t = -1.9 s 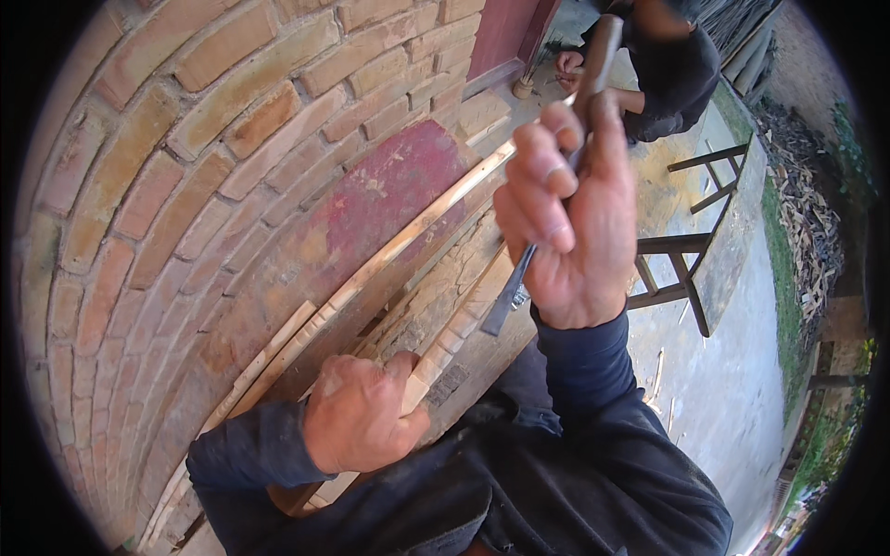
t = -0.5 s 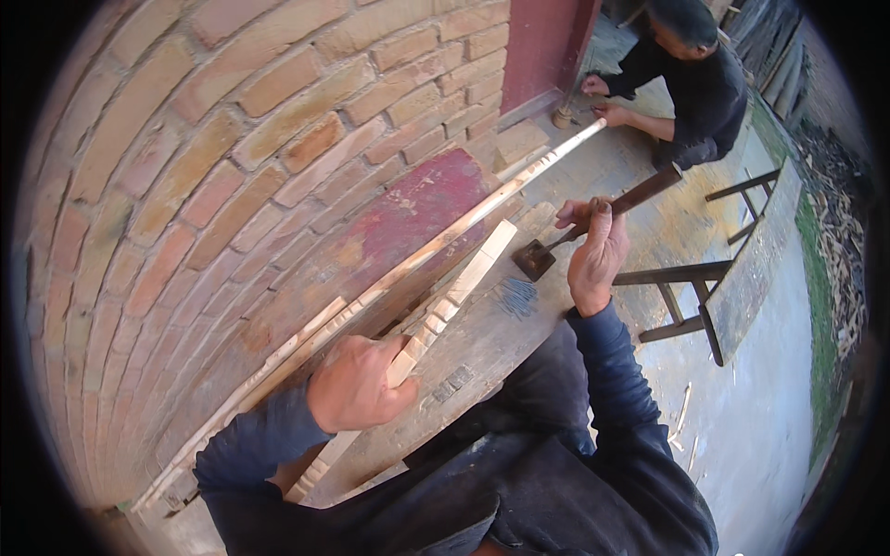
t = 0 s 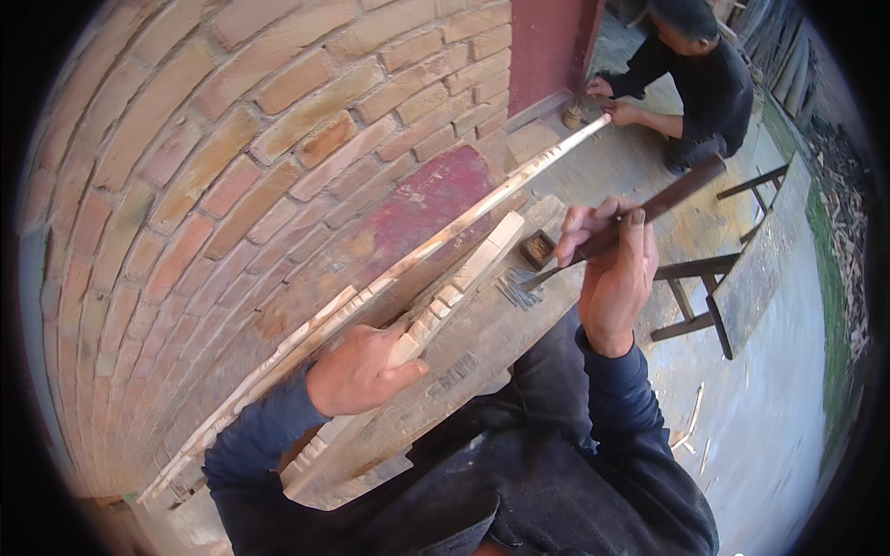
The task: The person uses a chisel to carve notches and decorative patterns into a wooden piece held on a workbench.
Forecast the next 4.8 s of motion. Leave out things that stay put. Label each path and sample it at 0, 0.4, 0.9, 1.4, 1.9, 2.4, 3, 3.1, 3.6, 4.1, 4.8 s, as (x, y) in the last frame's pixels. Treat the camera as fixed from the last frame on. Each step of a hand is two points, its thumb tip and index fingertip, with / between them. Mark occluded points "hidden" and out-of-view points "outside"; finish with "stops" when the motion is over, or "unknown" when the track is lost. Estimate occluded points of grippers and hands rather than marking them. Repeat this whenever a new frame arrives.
wood-handled chisel: (623, 227) (515, 193) (495, 192) (628, 158) (578, 203) (569, 206) (609, 220) (606, 237) (594, 245) (589, 238) (601, 261)
notched wooden board: (410, 350) (420, 358) (402, 383) (365, 358) (364, 366) (363, 357) (377, 360) (375, 364) (364, 379) (371, 384) (376, 384)
left hand: (422, 367)/(411, 348) (433, 375)/(429, 354) (385, 428)/(378, 388) (348, 416)/(343, 392) (341, 425)/(333, 400) (344, 426)/(335, 410) (357, 406)/(343, 396) (359, 405)/(342, 395) (358, 392)/(334, 378) (360, 400)/(346, 383) (323, 456)/(303, 445)
right hand: (639, 209)/(601, 208) (544, 147)/(486, 173) (517, 140)/(471, 161) (603, 141)/(605, 159) (570, 195)/(578, 200) (565, 204)/(571, 209) (603, 213)/(606, 218) (604, 230)/(605, 235) (595, 243)/(595, 245) (591, 247)/(596, 249) (594, 260)/(601, 256)

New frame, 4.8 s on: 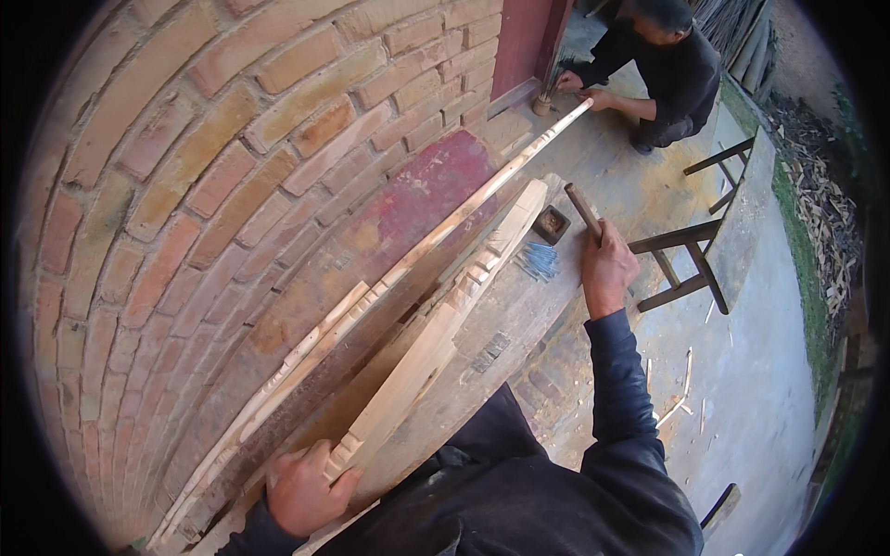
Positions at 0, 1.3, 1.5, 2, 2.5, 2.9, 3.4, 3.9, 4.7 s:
wood-handled chisel: (601, 234) (447, 258) (409, 260) (410, 259) (415, 255) (413, 256) (391, 269) (372, 260) (364, 260)
notched wooden board: (403, 382) (434, 388) (432, 388) (438, 387) stops
left hand: (360, 471)/(334, 464) (409, 448)/(377, 434) (406, 445)/(376, 437) (405, 450)/(379, 439) (403, 450)/(378, 437) stops
right hand: (594, 233)/(600, 229) (487, 184)/(418, 222) (432, 186)/(372, 230) (422, 183)/(383, 232) (433, 174)/(401, 232) (432, 174)/(398, 233) (391, 185)/(368, 252) (359, 172)/(354, 244) (357, 174)/(350, 244)

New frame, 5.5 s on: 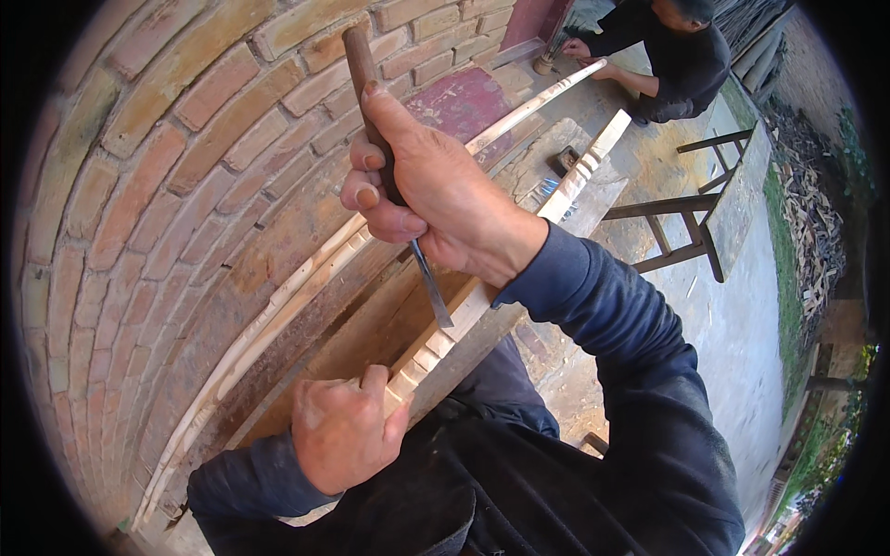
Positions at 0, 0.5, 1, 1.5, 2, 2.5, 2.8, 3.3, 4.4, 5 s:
right hand: (381, 85)/(368, 161) (374, 100)/(366, 172) (380, 90)/(372, 173) (415, 86)/(385, 160) (411, 86)/(384, 158) (417, 82)/(383, 156) (416, 78)/(381, 154) (415, 85)/(387, 165) (399, 84)/(375, 161) (415, 71)/(386, 177)

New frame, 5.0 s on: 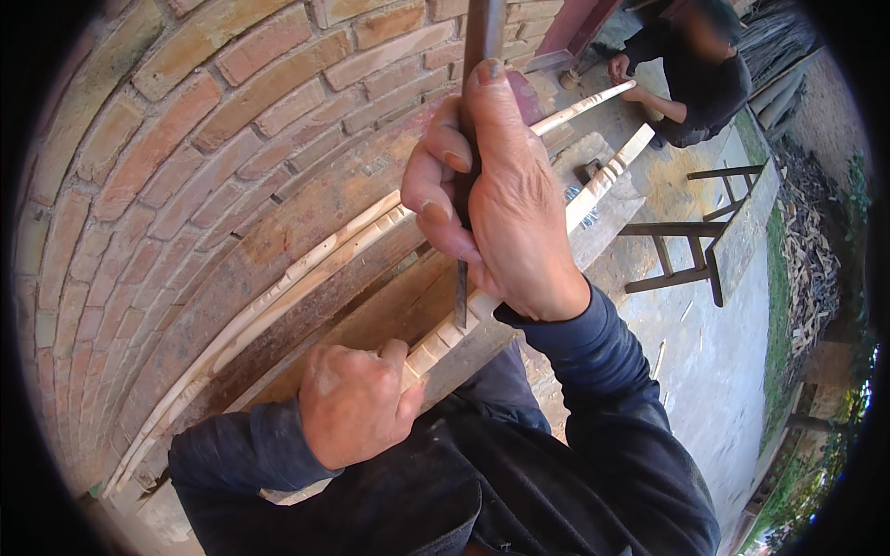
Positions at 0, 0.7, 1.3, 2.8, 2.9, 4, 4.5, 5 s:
wood-handled chisel: (470, 153) (547, 155) (520, 153) (461, 149) (462, 150) (446, 155) (452, 157) (485, 154)
left hand: (420, 389)/(394, 365) (419, 386)/(394, 360) (418, 385)/(391, 364) (427, 394)/(403, 383) stops
right hand: (506, 61)/(458, 156) (604, 90)/(531, 159) (577, 88)/(506, 162) (482, 72)/(446, 142) (484, 73)/(449, 144) (467, 70)/(435, 146) (474, 75)/(438, 153) (536, 55)/(470, 144)

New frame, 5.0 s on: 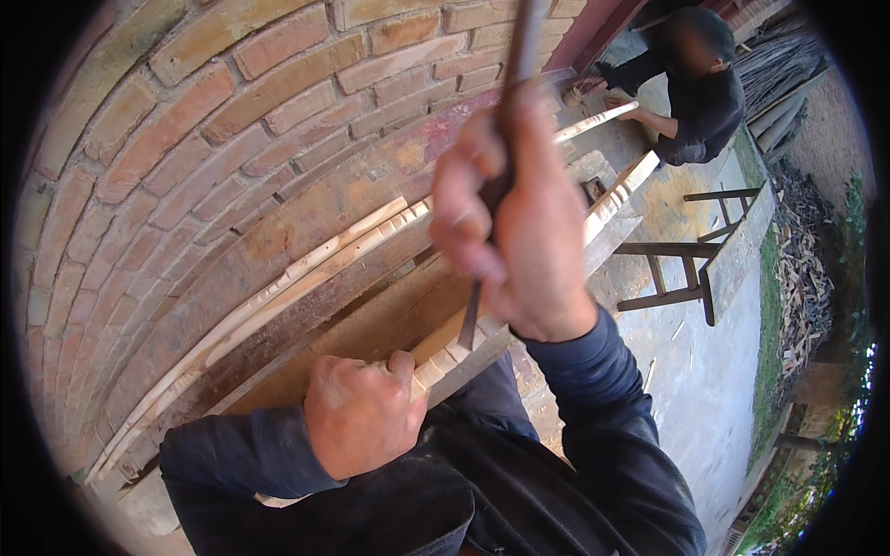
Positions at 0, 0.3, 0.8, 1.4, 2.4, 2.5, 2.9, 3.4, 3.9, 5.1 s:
wood-handled chisel: (501, 164) (472, 161) (585, 211) (590, 199) (478, 177) (480, 177) (478, 174) (464, 165) (467, 166) (487, 176)
notched wooden board: (477, 334) (478, 331) (465, 324) (462, 315) (459, 330) (459, 330) stops
left hand: (422, 399)/(399, 382) (424, 399)/(401, 382) (416, 387)/(387, 369) (410, 382)/(382, 364) (404, 401)/(374, 391) (403, 403)/(373, 391) (405, 402)/(375, 388) (403, 402)/(376, 385) (402, 400)/(374, 386) (399, 393)/(372, 383)
right hand: (555, 74)/(488, 154) (512, 75)/(452, 167) (664, 198)/(533, 255) (655, 142)/(595, 187) (513, 94)/(460, 129) (516, 92)/(462, 129) (514, 88)/(460, 128) (497, 79)/(446, 134) (506, 85)/(452, 137) (526, 95)/(478, 142)

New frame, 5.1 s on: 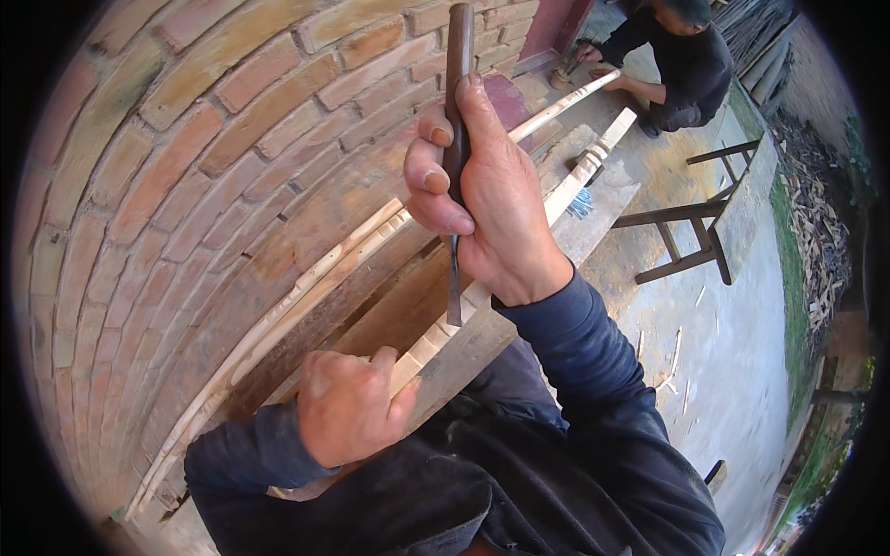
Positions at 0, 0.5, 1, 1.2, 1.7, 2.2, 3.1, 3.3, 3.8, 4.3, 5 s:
wood-handled chisel: (455, 164) (447, 164) (433, 162) (431, 168) (506, 161) (475, 164) (493, 173) (500, 172) (661, 180) (695, 164) (660, 148)
notched wooden board: (456, 316) (455, 317) (452, 319) (451, 321) (444, 322) (443, 323) (437, 318) (435, 319) (462, 304) (474, 271) (479, 265)
right hand: (478, 81)/(439, 134) (470, 86)/(429, 144) (458, 80)/(417, 148) (455, 83)/(417, 153) (577, 72)/(485, 141) (523, 78)/(450, 154) (568, 90)/(465, 175) (586, 122)/(473, 193) (707, 150)/(653, 148) (718, 149)/(695, 144) (677, 130)/(662, 131)

